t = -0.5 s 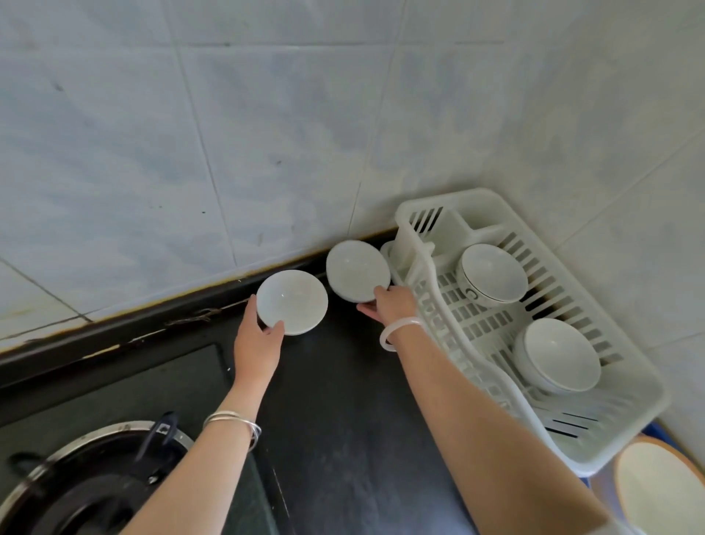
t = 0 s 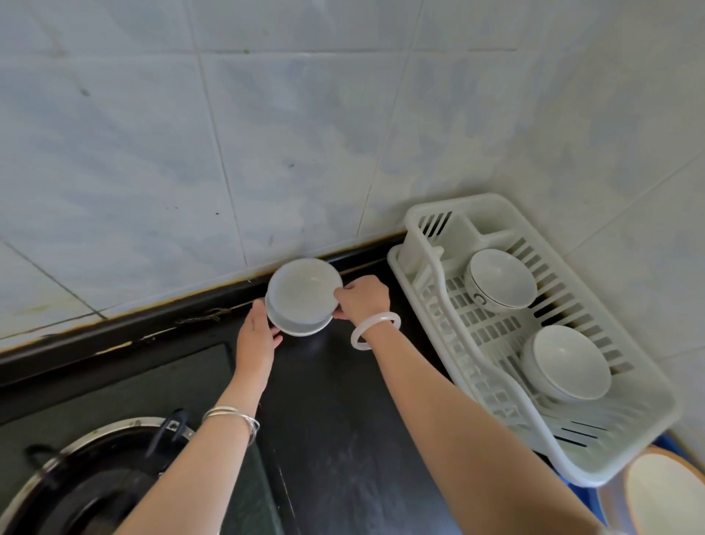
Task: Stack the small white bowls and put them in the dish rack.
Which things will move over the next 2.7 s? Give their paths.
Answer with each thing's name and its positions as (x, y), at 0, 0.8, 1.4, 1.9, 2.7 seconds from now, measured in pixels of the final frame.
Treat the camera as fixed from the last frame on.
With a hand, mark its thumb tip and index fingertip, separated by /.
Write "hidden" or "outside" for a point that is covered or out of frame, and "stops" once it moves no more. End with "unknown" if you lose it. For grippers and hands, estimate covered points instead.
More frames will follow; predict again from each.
small white bowl: (300, 308) (311, 306) (500, 290) (506, 334) (497, 337)
small white bowl: (304, 291) (312, 299) (502, 283) (510, 328) (498, 331)
left hand: (260, 300)/(266, 293) (283, 309)/(280, 287) (463, 288)/(468, 271) (481, 322)/(487, 309) (487, 310)/(478, 313)
right hand: (340, 293)/(337, 303) (340, 313)/(336, 293) (531, 310)/(531, 289) (524, 362)/(527, 349) (523, 350)/(515, 353)

